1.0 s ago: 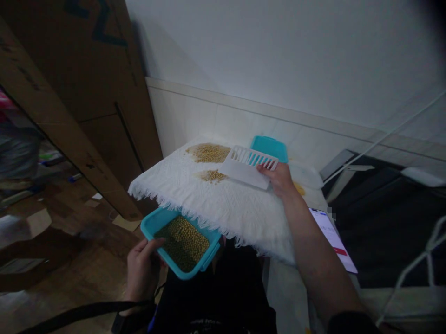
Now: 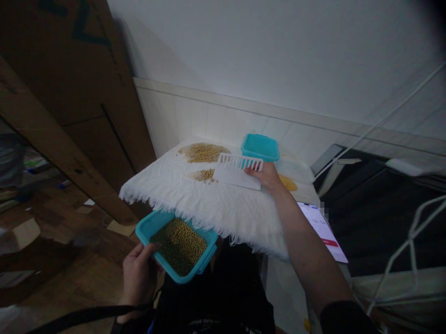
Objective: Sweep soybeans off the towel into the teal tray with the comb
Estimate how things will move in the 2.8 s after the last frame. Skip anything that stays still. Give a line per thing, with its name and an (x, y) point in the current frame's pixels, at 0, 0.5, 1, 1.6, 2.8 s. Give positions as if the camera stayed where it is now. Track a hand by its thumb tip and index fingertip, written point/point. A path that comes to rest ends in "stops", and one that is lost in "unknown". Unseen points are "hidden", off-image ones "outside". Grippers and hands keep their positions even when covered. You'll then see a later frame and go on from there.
white slotted plastic comb: (238, 172) (231, 173) (225, 174) (214, 180) (229, 163)
right hand: (241, 169)/(248, 166) (234, 172)/(241, 171) (228, 174)/(234, 174) (216, 182)/(221, 181) (233, 163)/(237, 166)

